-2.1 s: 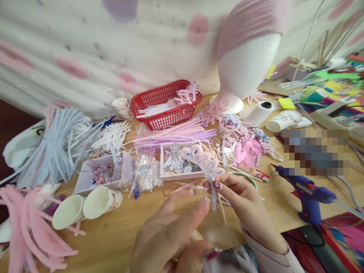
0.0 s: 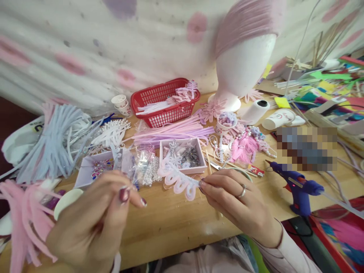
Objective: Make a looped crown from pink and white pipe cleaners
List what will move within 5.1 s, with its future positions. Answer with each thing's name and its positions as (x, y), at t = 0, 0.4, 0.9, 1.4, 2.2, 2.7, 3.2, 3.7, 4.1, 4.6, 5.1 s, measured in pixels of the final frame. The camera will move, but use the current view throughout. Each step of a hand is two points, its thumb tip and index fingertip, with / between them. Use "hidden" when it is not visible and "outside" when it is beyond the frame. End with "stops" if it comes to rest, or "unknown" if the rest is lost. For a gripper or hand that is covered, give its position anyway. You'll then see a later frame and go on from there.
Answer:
pink and white looped pipe cleaner crown: (179, 179) (186, 194) (190, 202) (181, 198) (175, 179) (172, 178) (166, 181) (165, 180) (169, 176) (170, 174) (176, 174)
right hand: (209, 191)/(199, 189) (217, 199)/(205, 194) (215, 208)/(204, 202) (214, 203)/(204, 200) (205, 191)/(201, 190) (202, 190)/(195, 191) (201, 198)/(191, 198) (203, 200)/(193, 200) (203, 195)/(192, 196) (201, 203)/(193, 204) (207, 196)/(200, 199)

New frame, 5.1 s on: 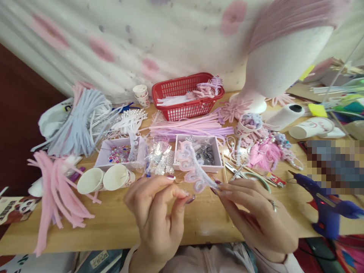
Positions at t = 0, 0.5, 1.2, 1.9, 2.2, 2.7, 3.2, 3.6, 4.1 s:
pink and white looped pipe cleaner crown: (195, 168) (192, 170) (194, 174) (196, 172) (195, 173) (213, 169) (211, 170) (202, 178) (198, 180)
left hand: (182, 189)/(183, 191) (189, 183)/(194, 186) (194, 188)/(193, 190) (193, 186)/(194, 188) (198, 189)/(193, 189) (161, 193)/(156, 197) (157, 186)/(151, 185) (177, 174)/(178, 173) (184, 173)/(190, 175)
right hand: (227, 196)/(221, 198) (225, 206)/(217, 206) (233, 212)/(224, 212) (236, 217)/(224, 216) (235, 213)/(225, 213) (249, 193)/(246, 199) (251, 197)/(246, 204) (246, 204)/(236, 212) (245, 221)/(226, 217)

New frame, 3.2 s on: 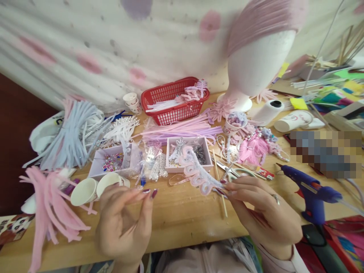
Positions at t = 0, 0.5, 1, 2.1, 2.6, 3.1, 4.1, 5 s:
pink and white looped pipe cleaner crown: (197, 170) (188, 178) (185, 181) (203, 171) (204, 172) (189, 174) (224, 153) (252, 146)
left hand: (148, 190)/(139, 189) (164, 176)/(164, 175) (172, 175)/(176, 176) unknown
right hand: (235, 192)/(227, 198) (230, 199)/(219, 206) (228, 214)/(211, 213) (233, 191)/(227, 196) (227, 184)/(234, 185) (217, 183)/(222, 184) (236, 170)/(237, 172) (239, 168)/(238, 171)

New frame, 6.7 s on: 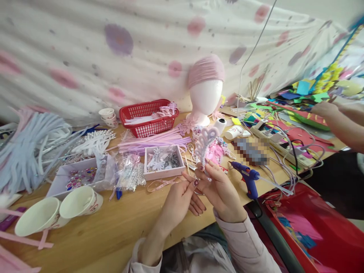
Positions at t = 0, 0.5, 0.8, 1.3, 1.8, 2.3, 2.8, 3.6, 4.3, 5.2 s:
pink and white looped pipe cleaner crown: (206, 142) (211, 145) (210, 151) (204, 167) (191, 168) (182, 163) (184, 162) (190, 165) (191, 167) (168, 179)
left hand: (203, 176)/(202, 195) (156, 183)/(160, 182) (148, 188)/(150, 188) (154, 217)/(158, 197) (146, 230)/(123, 193) (152, 223)/(124, 195) (157, 226)/(153, 203) (165, 210)/(135, 181) (153, 203)/(154, 180) (171, 204)/(161, 183)
right hand: (202, 164)/(205, 166) (210, 166)/(212, 169) (208, 173)/(210, 175) (203, 196)/(203, 195) (189, 198)/(189, 190) (181, 186)/(183, 184) (182, 185)/(185, 186) (188, 189)/(189, 189) (190, 190)/(191, 189) (183, 188)/(184, 188)

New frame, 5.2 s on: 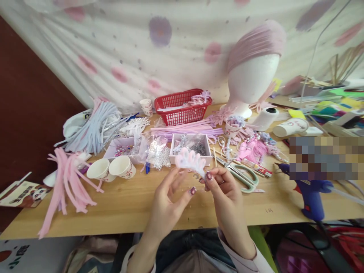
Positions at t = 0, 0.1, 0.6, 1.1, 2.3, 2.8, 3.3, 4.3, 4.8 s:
pink and white looped pipe cleaner crown: (191, 162) (184, 164) (187, 157) (187, 159) (186, 164) (183, 166) (188, 164) (189, 165) (189, 167)
left hand: (192, 187)/(184, 165) (196, 188)/(186, 167) (195, 176)/(195, 174) (197, 174)/(198, 175) (192, 180)/(194, 187) (196, 182)/(195, 181) (198, 184)/(198, 179) (196, 187)/(193, 176) (198, 186)/(196, 175)
right hand: (207, 174)/(208, 175) (204, 176)/(206, 178) (200, 175)/(206, 172) (201, 180)/(199, 174) (202, 186)/(194, 178) (204, 188)/(197, 183) (211, 181)/(212, 178) (201, 184)/(198, 181) (200, 184)/(197, 182)

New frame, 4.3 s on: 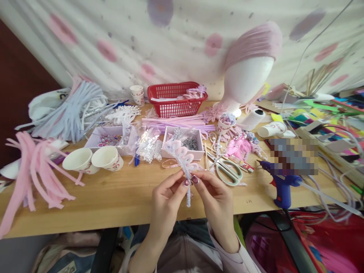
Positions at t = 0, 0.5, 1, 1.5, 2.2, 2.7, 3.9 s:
pink and white looped pipe cleaner crown: (183, 159) (184, 161) (182, 156) (177, 151) (177, 156) (189, 157) (190, 152)
left hand: (189, 180)/(187, 169) (192, 179)/(190, 169) (192, 177)/(191, 168) (187, 168)/(183, 161) (191, 174)/(187, 175) (189, 173)/(187, 180) (212, 177)/(211, 183)
right hand: (194, 177)/(191, 175) (193, 177)/(191, 175) (195, 173)/(191, 171) (207, 165)/(208, 160) (194, 185)/(188, 193) (207, 188)/(198, 198) (210, 182)/(198, 185)

